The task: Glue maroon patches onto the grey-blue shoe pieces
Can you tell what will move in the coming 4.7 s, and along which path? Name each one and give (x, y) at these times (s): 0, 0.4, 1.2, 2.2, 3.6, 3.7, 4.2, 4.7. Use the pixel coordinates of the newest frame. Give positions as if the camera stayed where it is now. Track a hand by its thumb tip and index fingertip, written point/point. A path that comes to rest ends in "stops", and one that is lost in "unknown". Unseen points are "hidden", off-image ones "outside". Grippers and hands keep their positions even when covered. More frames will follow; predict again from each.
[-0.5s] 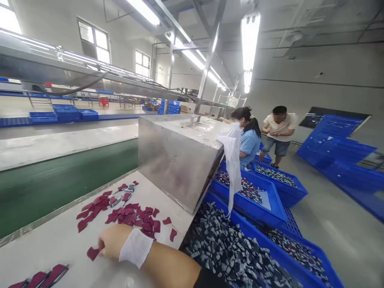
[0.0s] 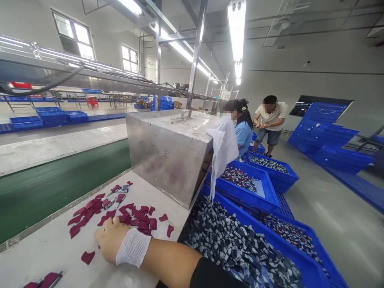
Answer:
maroon patch: hidden (104, 242) outside outside outside outside outside outside
right hand: (97, 250)/(98, 238) (91, 255)/(92, 244) outside outside outside outside outside outside

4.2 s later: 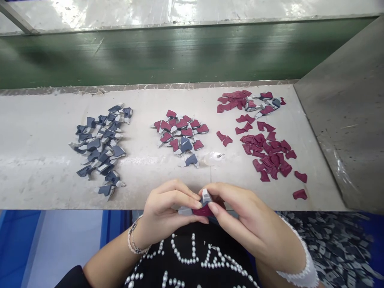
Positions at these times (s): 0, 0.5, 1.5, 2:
grey-blue shoe piece: (200, 206) (196, 192) (175, 149) hidden
maroon patch: (202, 211) (198, 197) (176, 153) hidden
left hand: (210, 221)/(200, 207) (199, 201)/(195, 190) (180, 158)/(177, 152) (190, 148)/(191, 129)
right hand: (209, 201)/(211, 214) (204, 199)/(191, 192) (212, 184)/(213, 179) (206, 163)/(203, 154)

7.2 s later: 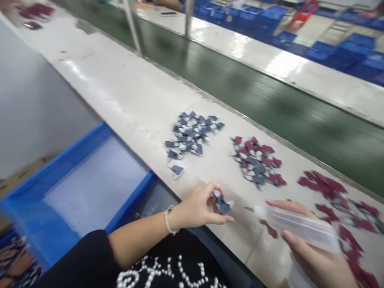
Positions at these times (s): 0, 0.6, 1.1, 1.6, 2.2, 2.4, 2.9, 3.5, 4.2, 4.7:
translucent plastic glue bottle: hidden (289, 258) (286, 257) (279, 259) (293, 274) (293, 266) (300, 273) (309, 287) outside outside
grey-blue shoe piece: (223, 205) (227, 218) (226, 220) (225, 227) (229, 223) (230, 224) (232, 223) (235, 227) (239, 229) (241, 230)
left hand: (237, 226)/(224, 199) (242, 242)/(228, 211) (238, 240)/(229, 213) (233, 248)/(226, 220) (243, 247)/(231, 216) (245, 248)/(233, 218) (241, 246)/(233, 215) (240, 249)/(238, 221) (237, 238)/(242, 220) (240, 239)/(246, 222)

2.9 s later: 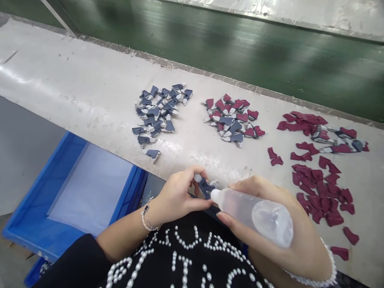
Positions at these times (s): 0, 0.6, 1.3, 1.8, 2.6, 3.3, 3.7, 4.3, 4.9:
translucent plastic glue bottle: (253, 214) (265, 224) (280, 232) (286, 236) (296, 226) (312, 196) (270, 169) (268, 176) (268, 176)
grey-blue shoe piece: (205, 187) (209, 190) (213, 190) (214, 190) (216, 189) (206, 180) (215, 161) (225, 175) (222, 184)
left hand: (215, 204)/(205, 180) (216, 207)/(210, 183) (213, 198)/(213, 182) (216, 198)/(216, 183) (225, 200)/(215, 181) (221, 195)/(205, 175) (223, 168)/(214, 159) (230, 182)/(222, 171) (226, 192)/(220, 180)
right hand: (221, 208)/(231, 203) (227, 217)/(246, 216) (237, 225)/(252, 215) (240, 228)/(257, 223) (249, 215)/(258, 206) (271, 197)/(279, 172) (254, 174)/(257, 162) (271, 153)/(271, 151) (272, 163)/(273, 165)

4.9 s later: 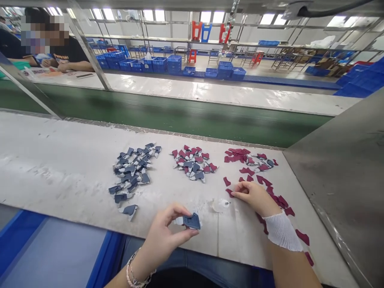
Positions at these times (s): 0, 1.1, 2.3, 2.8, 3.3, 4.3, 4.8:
grey-blue shoe piece: (191, 222) (187, 207) (197, 220) (196, 221) (189, 219) (184, 224) (191, 228)
maroon patch: (230, 193) (237, 218) (231, 249) (207, 227) (193, 224) (185, 225) (193, 232)
left hand: (195, 228)/(189, 218) (190, 213)/(186, 205) (202, 228)/(195, 220) (197, 226)/(194, 221) (192, 227)/(187, 220) (185, 235)/(182, 225) (190, 241)/(189, 227)
right hand: (231, 191)/(233, 192) (231, 199)/(235, 199) (222, 252)/(230, 250) (207, 230)/(205, 215) (197, 224)/(195, 228) (189, 227)/(189, 218) (199, 224)/(195, 227)

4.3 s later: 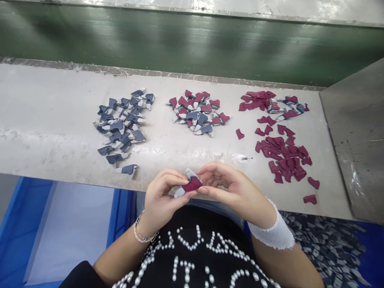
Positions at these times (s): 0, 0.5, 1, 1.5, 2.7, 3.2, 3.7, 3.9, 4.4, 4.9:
grey-blue shoe piece: (190, 183) (200, 189) (216, 226) (224, 224) (233, 236) (234, 215) (230, 206) (230, 204) (230, 203) (226, 201)
maroon patch: (192, 185) (203, 194) (219, 235) hidden (232, 248) hidden hidden hidden hidden hidden
left hand: (192, 192)/(187, 185) (198, 200)/(197, 189) (217, 232)/(218, 231) (219, 226)/(217, 229) (240, 250)/(221, 239) (242, 226)/(226, 222) (227, 212)/(217, 209) (230, 211)/(218, 207) (237, 214)/(221, 208) (227, 208)/(216, 210)
right hand: (197, 187)/(196, 177) (210, 186)/(205, 188) (225, 219)/(224, 235) (242, 240)/(214, 224) (249, 247)/(231, 244) (249, 220)/(236, 222) (240, 214)/(227, 210) (245, 212)/(227, 203) (245, 209)/(228, 206) (239, 206)/(229, 211)

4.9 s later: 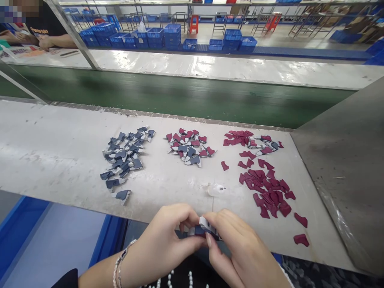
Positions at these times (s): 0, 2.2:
left hand: (203, 237)/(192, 237) (248, 186)/(262, 175)

